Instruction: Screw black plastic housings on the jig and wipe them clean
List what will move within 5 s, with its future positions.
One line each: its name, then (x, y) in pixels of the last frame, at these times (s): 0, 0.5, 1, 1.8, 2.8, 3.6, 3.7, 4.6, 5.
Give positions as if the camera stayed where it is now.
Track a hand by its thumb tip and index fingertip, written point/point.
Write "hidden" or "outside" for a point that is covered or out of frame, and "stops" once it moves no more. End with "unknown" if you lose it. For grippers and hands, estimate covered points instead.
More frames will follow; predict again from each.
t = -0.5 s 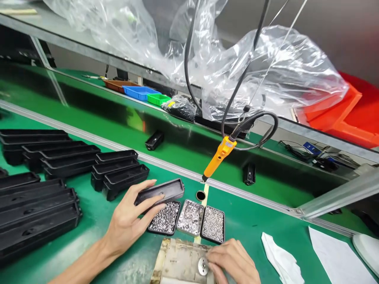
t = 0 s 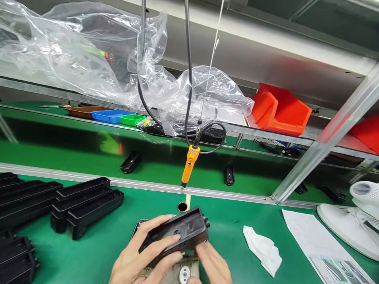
black plastic housing: (175, 235) (225, 254) (194, 250) (184, 277) (183, 271) (184, 269) (187, 266) (207, 237) (207, 238)
left hand: (167, 248)/(179, 238) (200, 273)/(198, 223) (178, 261)/(178, 230) outside/(171, 254) outside/(175, 254) outside/(173, 244) (147, 283)/(170, 241) (183, 271)/(189, 276) (180, 270)/(188, 270)
right hand: (191, 283)/(194, 245) (233, 233)/(203, 240) (212, 267)/(210, 230) outside/(199, 256) outside/(196, 249) outside/(195, 251) (206, 280)/(199, 246) (223, 242)/(219, 225) (223, 244)/(219, 226)

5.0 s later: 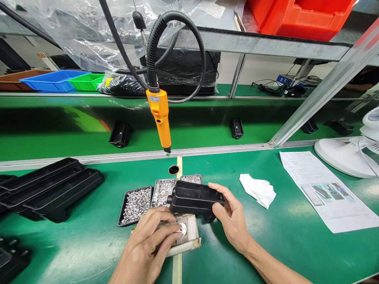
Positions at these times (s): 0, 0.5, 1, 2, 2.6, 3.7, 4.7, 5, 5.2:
black plastic housing: (197, 200) (176, 234) (177, 232) stops
orange electric screwdriver: (160, 118) (160, 118) (160, 118) (160, 118) (160, 118) (160, 118) (160, 118) (159, 123) (165, 130)
small metal washer: hidden hidden hidden hidden (163, 194) hidden (177, 232) stops
left hand: (173, 230)/(182, 229) (160, 251)/(157, 216) (161, 250)/(161, 214) (165, 195)/(167, 199) (160, 192)/(163, 200) (168, 256)/(182, 231) (144, 202)/(146, 207) (140, 200)/(145, 203) (137, 200)/(144, 203)
right hand: (216, 202)/(211, 185) (192, 251)/(186, 215) (194, 247)/(186, 216) (211, 209)/(200, 191) (205, 202)/(199, 192) (203, 201)/(198, 191) (189, 169)/(190, 159) (150, 135)/(162, 118) (155, 134)/(161, 126)

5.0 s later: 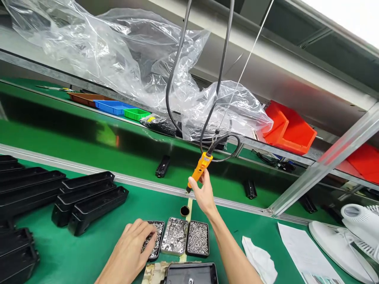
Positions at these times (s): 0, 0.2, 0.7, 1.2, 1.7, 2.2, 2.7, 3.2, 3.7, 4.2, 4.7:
black plastic housing: (191, 275) (191, 275) (191, 275) (191, 275) (191, 275) (191, 275) (192, 274) (195, 270) (195, 272) (192, 267) (192, 273)
orange electric screwdriver: (200, 171) (204, 178) (246, 201) (241, 212) (239, 215) (225, 212) (222, 188) (202, 183) (201, 183) (204, 181) (206, 182)
left hand: (157, 234)/(156, 240) (156, 233)/(157, 239) (181, 243)/(181, 250) (179, 254)/(181, 264) (179, 255)/(183, 261) (183, 259)/(183, 266) outside/(187, 257) (190, 278)/(190, 262) (189, 275)/(191, 262) (190, 276)/(194, 256) outside/(193, 257)
right hand: (191, 178)/(199, 167) (196, 179)/(198, 173) (235, 193)/(233, 193) (224, 206)/(222, 209) (216, 209)/(215, 212) (204, 207)/(202, 210) (206, 184)/(208, 187) (192, 178)/(193, 182) (190, 179)/(192, 183) (192, 178)/(194, 182) (195, 178)/(196, 181)

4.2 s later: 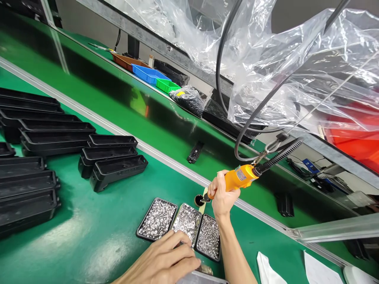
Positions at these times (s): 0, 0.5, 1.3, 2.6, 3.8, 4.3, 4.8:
black plastic housing: (201, 279) outside outside outside outside stops
orange electric screwdriver: (235, 180) (236, 181) (233, 180) outside outside outside outside
left hand: outside/(206, 269) outside/(205, 268) outside/(210, 269) outside/(200, 274) outside/(200, 273) outside/(200, 274) outside/(199, 277)
right hand: (221, 171)/(221, 176) (224, 172)/(224, 176) (220, 171)/(221, 176) (256, 262)/(252, 268) (256, 266)/(246, 268) (242, 279)/(235, 276) outside

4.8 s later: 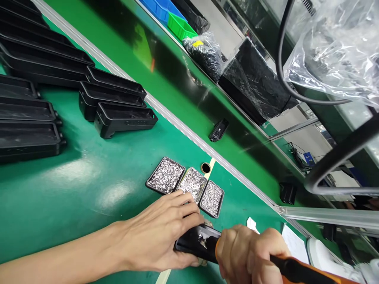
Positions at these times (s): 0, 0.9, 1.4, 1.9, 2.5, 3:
black plastic housing: (200, 241) (203, 242) (209, 236) (217, 228) (204, 215) (208, 220)
orange electric screwdriver: (290, 270) outside (258, 138) stops
white wiping cloth: (252, 226) (252, 226) (252, 226) (236, 224) (208, 209) (209, 215)
left hand: (198, 265)/(204, 229) (190, 252)/(201, 230) unknown
right hand: (253, 266)/outside (366, 257)/(339, 240) (256, 200)/(270, 186) (249, 227)/(244, 224) (214, 232)/(210, 221) (212, 232)/(206, 231)

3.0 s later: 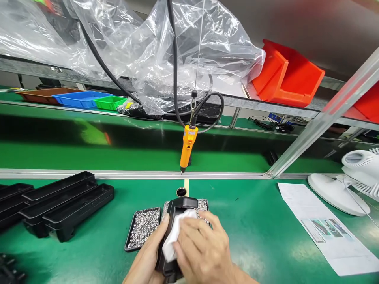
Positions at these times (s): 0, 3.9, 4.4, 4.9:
black plastic housing: (176, 237) (86, 149) stops
black plastic housing: (79, 211) (79, 211) (105, 211) (134, 212)
white wiping cloth: (178, 232) (260, 208) stops
left hand: (177, 221)/(181, 213) (109, 186)/(108, 172) unknown

